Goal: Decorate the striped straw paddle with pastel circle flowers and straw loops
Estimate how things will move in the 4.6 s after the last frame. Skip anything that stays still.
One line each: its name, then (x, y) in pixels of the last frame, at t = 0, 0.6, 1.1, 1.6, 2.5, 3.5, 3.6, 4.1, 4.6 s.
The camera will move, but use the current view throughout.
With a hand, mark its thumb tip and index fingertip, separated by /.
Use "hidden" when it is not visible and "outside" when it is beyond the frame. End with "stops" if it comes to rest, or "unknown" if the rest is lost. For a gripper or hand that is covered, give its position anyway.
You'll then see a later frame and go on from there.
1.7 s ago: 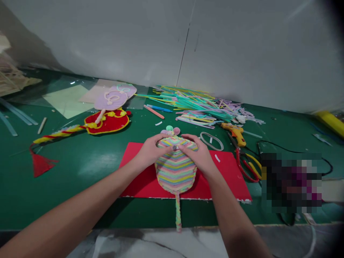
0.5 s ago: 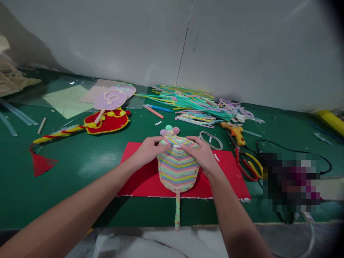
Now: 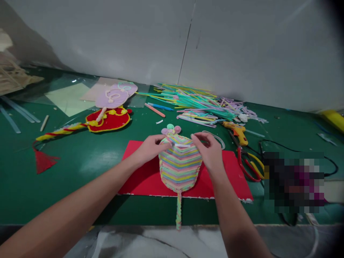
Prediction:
left hand: (173, 145)/(175, 143) (175, 147)/(176, 146) (173, 146)/(173, 148) (171, 147)/(172, 151) (171, 146)/(173, 151) (171, 148)/(171, 152) (170, 148)/(170, 152) (170, 148)/(170, 152) (171, 147)/(173, 151)
right hand: (193, 138)/(193, 136) (181, 149)/(180, 149) (181, 148)/(179, 149) (175, 147)/(177, 153) (176, 148)/(177, 154) stops

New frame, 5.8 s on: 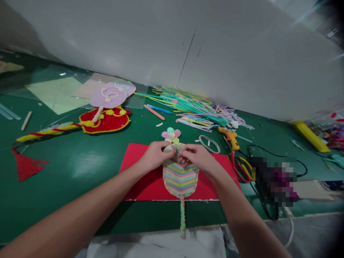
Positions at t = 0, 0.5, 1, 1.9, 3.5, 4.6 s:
left hand: (173, 152)/(172, 156) (174, 151)/(174, 154) (177, 148)/(176, 150) (175, 149)/(178, 146) unknown
right hand: (180, 153)/(180, 157) (190, 155)/(189, 159) (195, 152)/(194, 156) (186, 151)/(185, 154) (179, 152)/(178, 156) (178, 151)/(177, 154)

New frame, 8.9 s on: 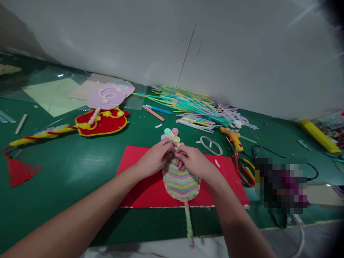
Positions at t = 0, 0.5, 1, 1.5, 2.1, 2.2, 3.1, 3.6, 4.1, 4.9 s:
right hand: (177, 155)/(176, 159) (177, 156)/(176, 159) (177, 155)/(175, 159) (176, 156)/(175, 159) (177, 157)/(176, 159) (177, 157)/(176, 159) (177, 155)/(175, 159) (177, 157)/(176, 160) (178, 156)/(179, 159) (203, 154)/(203, 158)

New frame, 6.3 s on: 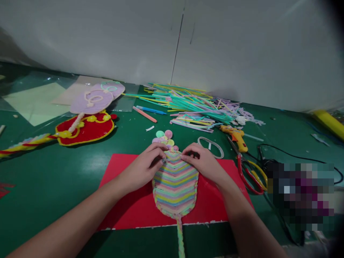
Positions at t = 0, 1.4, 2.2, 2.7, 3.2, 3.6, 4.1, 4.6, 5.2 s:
thin white tape roll: (211, 147) (211, 147) (211, 147) (211, 147) (208, 145) (214, 139) (201, 136) (188, 140) (188, 142)
left hand: (164, 160)/(166, 164) (165, 158)/(162, 162) (162, 158)/(160, 156) (160, 157)/(160, 154) (159, 154)/(161, 151) (160, 156)/(164, 153) (167, 147)/(170, 145) (181, 148)/(182, 144) (184, 158)/(188, 156)
right hand: (181, 156)/(182, 157) (180, 157)/(183, 160) (181, 161)/(183, 158) (180, 162)/(184, 159) (203, 142)/(204, 144) (216, 138)/(216, 141) (206, 140)/(203, 137) (186, 155)/(180, 150) (191, 154)/(188, 146)

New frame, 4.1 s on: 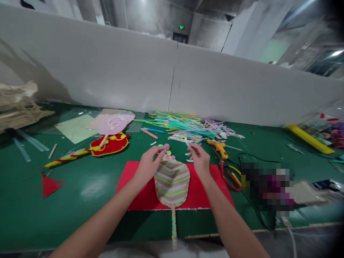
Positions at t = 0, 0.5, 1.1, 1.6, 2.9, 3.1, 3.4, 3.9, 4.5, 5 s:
thin white tape roll: (188, 145) (179, 148) (179, 149) (179, 147) (185, 152) (185, 153) (180, 151) (187, 153) (185, 154) (185, 149)
left hand: (165, 151)/(167, 151) (174, 152)/(175, 151) (176, 159)/(180, 159) (176, 158)/(176, 159) (180, 159)/(177, 166) (181, 158)/(177, 167) (174, 152)/(176, 153) (179, 159)/(177, 164) (181, 163)/(182, 154) (176, 153)/(179, 150)
right hand: (191, 148)/(190, 146) (178, 158)/(174, 155) (180, 156)/(179, 153) (180, 156)/(180, 155) (185, 151)/(182, 150) (186, 151)/(185, 147) (187, 151)/(183, 147) (194, 147)/(191, 146) (193, 147)/(188, 149) (197, 150)/(191, 148)

